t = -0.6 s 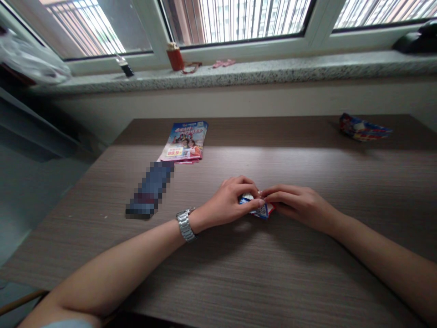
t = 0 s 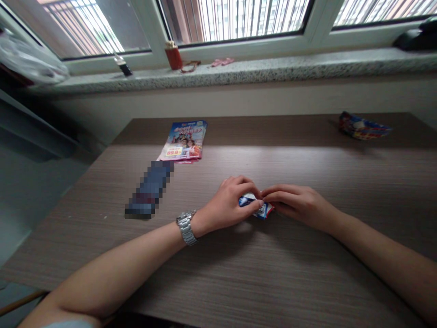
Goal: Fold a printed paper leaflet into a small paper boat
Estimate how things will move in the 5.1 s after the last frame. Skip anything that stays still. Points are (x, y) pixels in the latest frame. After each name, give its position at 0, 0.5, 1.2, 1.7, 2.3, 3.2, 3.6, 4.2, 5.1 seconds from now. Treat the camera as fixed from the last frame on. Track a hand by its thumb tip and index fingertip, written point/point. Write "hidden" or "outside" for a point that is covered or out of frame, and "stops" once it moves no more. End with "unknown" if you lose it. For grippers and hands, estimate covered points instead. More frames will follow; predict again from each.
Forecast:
small folded printed leaflet: (257, 205) (257, 206) (256, 206) (261, 205) (259, 202) (258, 199) (259, 201) (260, 194) (261, 194)
left hand: (263, 203)/(262, 201) (265, 207)/(263, 204) (263, 208)/(261, 205) (258, 212)/(264, 205) (259, 216)/(263, 209) (256, 206)/(261, 202) (255, 202)/(260, 199) (252, 197)/(258, 192) (257, 199)/(257, 190)
right hand: (273, 206)/(263, 206) (273, 207)/(264, 207) (272, 209)/(265, 210) (273, 207)/(266, 207) (273, 206)/(265, 205) (272, 211)/(260, 204) (274, 204)/(261, 201) (274, 195)/(267, 189) (265, 200)/(263, 182)

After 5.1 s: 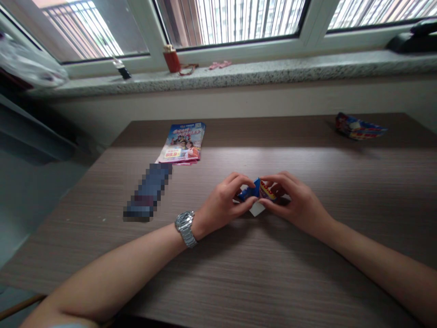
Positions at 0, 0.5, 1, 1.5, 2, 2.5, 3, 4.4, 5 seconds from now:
small folded printed leaflet: (258, 195) (256, 196) (254, 198) (253, 200) (253, 204) (253, 205) (252, 204) (249, 202) (248, 201)
left hand: (255, 200)/(255, 190) (252, 197)/(253, 190) (250, 194)/(253, 191) (249, 193)/(253, 190) (252, 196)/(254, 195) (252, 196)/(256, 195) (253, 196)/(255, 195) (250, 189)/(252, 189) (249, 188)/(250, 187)
right hand: (263, 200)/(261, 183) (263, 201)/(261, 188) (265, 200)/(259, 191) (264, 202)/(258, 192) (261, 199)/(264, 197) (261, 204)/(259, 201) (261, 200)/(264, 199) (271, 207)/(254, 199) (272, 206)/(255, 195)

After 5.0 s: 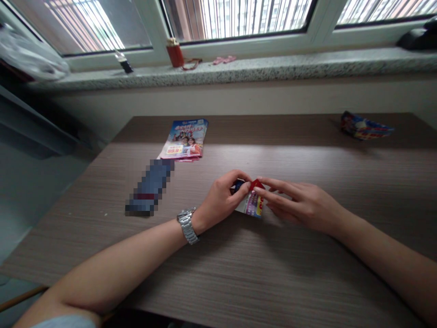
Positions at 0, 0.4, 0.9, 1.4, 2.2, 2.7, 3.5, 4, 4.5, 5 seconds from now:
small folded printed leaflet: (251, 199) (251, 198) (252, 198) (253, 200) (260, 205) (260, 205) (261, 206) (258, 202) stops
left hand: (251, 186)/(252, 185) (251, 186)/(252, 185) (254, 189)/(256, 189) (253, 188)/(256, 188) (257, 198)/(260, 195) (257, 196)/(260, 196) (259, 198)/(259, 197) (256, 191)/(257, 192) stops
right hand: (274, 204)/(257, 193) (272, 206)/(257, 196) (268, 206)/(259, 198) (267, 199)/(260, 198) (263, 197)/(265, 193) (263, 197)/(262, 194) (263, 198)/(263, 194) (266, 197)/(265, 193) (264, 200)/(265, 196) (268, 192)/(274, 180)

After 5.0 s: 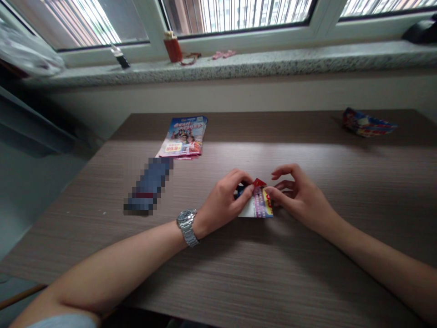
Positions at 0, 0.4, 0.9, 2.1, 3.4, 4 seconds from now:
small folded printed leaflet: (255, 200) (262, 204) (261, 207) (264, 205) (264, 197) (265, 195)
left hand: (254, 188)/(255, 188) (257, 194)/(259, 194) (258, 196)/(261, 192) (260, 198)/(268, 192) (257, 192)/(259, 187) (257, 194)/(258, 186)
right hand: (268, 190)/(274, 179) (263, 193)/(266, 191) (260, 198)/(265, 201) (263, 198)/(270, 199) (270, 185)/(267, 185) (275, 179)/(267, 183)

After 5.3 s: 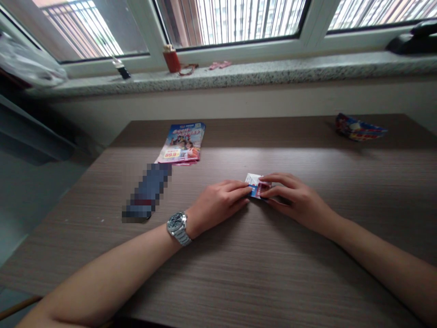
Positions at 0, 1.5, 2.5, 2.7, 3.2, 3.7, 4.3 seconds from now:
small folded printed leaflet: (257, 187) (259, 198) (257, 190) (257, 190) (256, 192) (255, 191) (249, 189)
left hand: (246, 201)/(253, 191) (253, 217)/(258, 198) (251, 219)/(256, 200) (249, 214)/(255, 198) unknown
right hand: (269, 199)/(260, 198) (255, 213)/(251, 180) (268, 196)/(265, 173) (267, 197)/(263, 175) (266, 197)/(261, 177) (266, 197)/(261, 177) (267, 205)/(253, 189)

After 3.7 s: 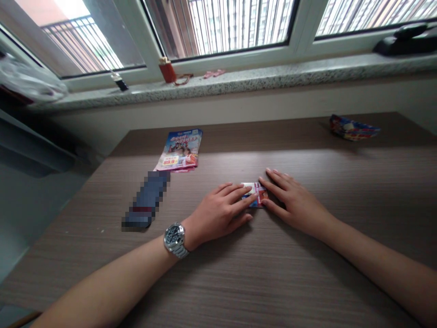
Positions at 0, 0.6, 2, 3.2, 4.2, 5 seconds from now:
small folded printed leaflet: (254, 195) (248, 194) (252, 201) stops
left hand: (250, 218)/(259, 197) (246, 211)/(251, 200) (245, 209)/(248, 204) (241, 200)/(239, 200) (242, 198)/(243, 192) (245, 201)/(249, 192)
right hand: (265, 200)/(260, 180) (266, 209)/(252, 193) (265, 206)/(259, 203) (267, 199)/(266, 200) (261, 197)/(256, 190) (260, 200)/(252, 189)

